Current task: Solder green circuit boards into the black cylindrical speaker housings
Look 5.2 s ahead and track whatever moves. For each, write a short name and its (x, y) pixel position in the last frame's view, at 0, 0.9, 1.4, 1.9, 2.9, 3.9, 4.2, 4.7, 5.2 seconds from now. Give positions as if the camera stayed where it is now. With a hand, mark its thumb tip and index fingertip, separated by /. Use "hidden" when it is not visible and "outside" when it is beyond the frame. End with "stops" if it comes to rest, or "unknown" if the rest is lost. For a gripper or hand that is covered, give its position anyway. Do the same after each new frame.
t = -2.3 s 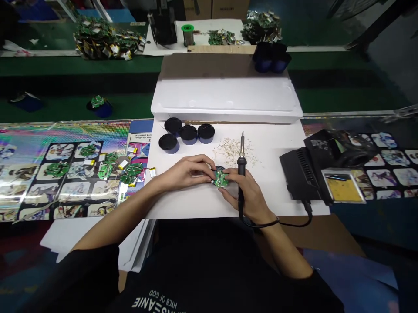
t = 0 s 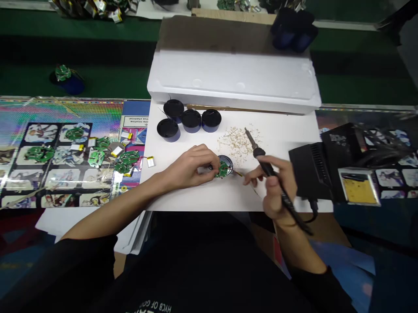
black soldering iron: (265, 163) (261, 182) (260, 181) (273, 184) (248, 160) (266, 196) (264, 195) (274, 193) (287, 168)
left hand: (217, 171)/(217, 174) (215, 170)/(215, 175) (215, 171)/(215, 174) (215, 171)/(214, 174) (223, 174)/(224, 172) stops
right hand: (262, 175)/(257, 160) (259, 180)/(258, 177) (257, 178)/(257, 176) (275, 180)/(274, 178) (232, 175)/(231, 168) (261, 194)/(261, 190) (260, 194)/(260, 189) (274, 191)/(274, 187) (285, 167)/(292, 166)

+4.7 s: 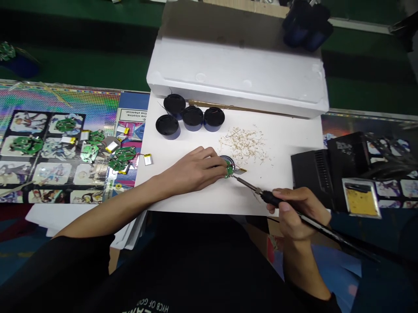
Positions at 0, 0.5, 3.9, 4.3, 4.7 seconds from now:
black soldering iron: (276, 201) (290, 174) hidden (283, 165) (279, 166)
black and blue cylindrical speaker housing: (226, 165) (226, 165) (75, 56) stops
green circuit board with battery: (229, 170) (229, 170) (68, 46) stops
black and blue cylindrical speaker housing: hidden hidden (277, 60) (248, 143) (216, 175)
left hand: (224, 176)/(225, 176) (223, 176)/(224, 176) (275, 78)/(276, 48) (240, 161)/(255, 126) (202, 181)/(202, 151)
right hand: (275, 199)/(275, 194) (287, 174)/(294, 172) unknown

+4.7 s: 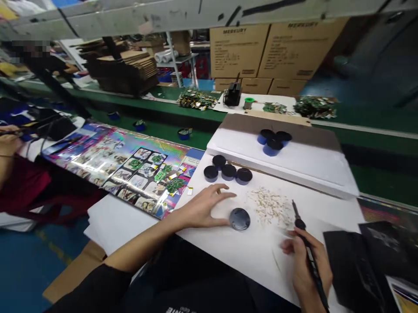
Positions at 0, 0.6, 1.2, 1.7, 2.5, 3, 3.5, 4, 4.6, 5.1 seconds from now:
black soldering iron: (303, 233) (309, 233) (296, 226) (325, 236) (268, 217) (277, 208) (280, 210) (275, 209) (275, 217) (280, 223)
black and blue cylindrical speaker housing: (240, 220) (240, 220) (241, 218) (242, 217) (249, 214) (249, 213) (250, 213) (250, 213) (250, 214) (251, 216)
green circuit board with battery: (174, 185) (189, 178) (260, 223) (286, 231) (248, 219) stops
left hand: (227, 219)/(231, 195) (191, 180)/(187, 177) (266, 228)/(258, 213) (238, 232)/(250, 210) (250, 215)/(246, 216) (249, 217)/(249, 220) (249, 214)/(246, 214) (251, 215)/(246, 214) (245, 214)/(244, 215) (244, 219)/(244, 221)
right hand: (295, 233)/(294, 227) (304, 238)/(303, 227) (250, 236)/(267, 224) (277, 240)/(299, 233) (247, 229)/(249, 215) (253, 216)/(260, 210) (253, 216)/(263, 213) (250, 215)/(260, 207) (247, 225)/(254, 216) (266, 233)/(265, 222)

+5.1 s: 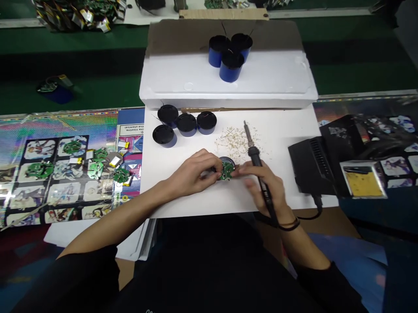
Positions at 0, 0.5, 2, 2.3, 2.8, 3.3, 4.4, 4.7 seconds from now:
black soldering iron: (257, 163) (282, 185) hidden (253, 171) (249, 166) (272, 207) (269, 200) (281, 193)
right hand: (245, 179)/(242, 169) (283, 180)/(279, 177) unknown

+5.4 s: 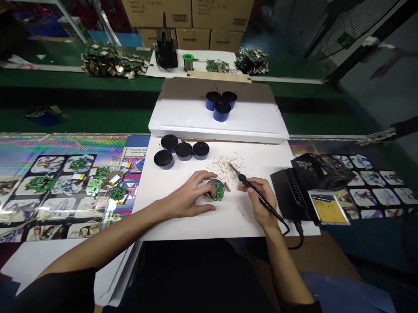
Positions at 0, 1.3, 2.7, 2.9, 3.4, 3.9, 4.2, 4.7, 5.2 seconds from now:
black soldering iron: (248, 183) (251, 185) (248, 183) (253, 183) (239, 175) (244, 190) (244, 205) (270, 183) (228, 186)
black and blue cylindrical speaker housing: (216, 189) (129, 113) stops
green circuit board with battery: (217, 191) (129, 108) stops
black and blue cylindrical speaker housing: (221, 111) (222, 112) (206, 198) (206, 198) (206, 198) (206, 198) (206, 198) (208, 195) (210, 188)
green circuit board with battery: hidden hidden (114, 175) (111, 177) (177, 172) (216, 198) (220, 216) (247, 190) (213, 193)
left hand: (213, 206)/(214, 197) (219, 122)/(221, 109) (124, 175)/(120, 168) (125, 174)/(119, 168) (166, 166)/(182, 162) (219, 199)/(216, 206) (226, 214)/(218, 222) (206, 206)/(208, 187) (208, 191)/(208, 187)
right hand: (247, 187)/(247, 181) (248, 188)/(251, 182) (247, 188)/(251, 181) (246, 186)/(254, 181) (211, 196)/(219, 180) (215, 209)/(222, 193) (219, 231)/(225, 212) (244, 199)/(257, 187) (212, 202)/(212, 187)

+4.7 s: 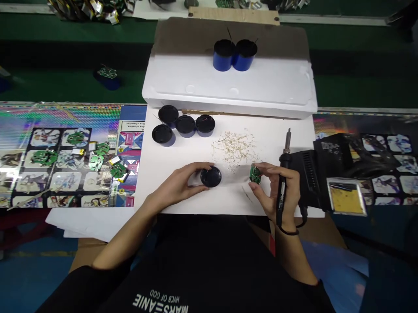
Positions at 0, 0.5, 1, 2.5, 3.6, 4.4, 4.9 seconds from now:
black soldering iron: (284, 169) (234, 169) (232, 168) (238, 160) (256, 184) (245, 182) (258, 179)
green circuit board with battery: (255, 175) (217, 175) stops
left hand: (209, 187)/(212, 168) (211, 173)/(211, 168) (212, 174)/(210, 173) (213, 178)/(213, 177) (208, 178)/(209, 181) stops
right hand: (250, 183)/(268, 173) (216, 184)/(216, 170) (212, 185)/(215, 172) (215, 178)/(225, 169) (256, 185)/(256, 178) (244, 183)/(243, 178) (259, 177)/(261, 172)

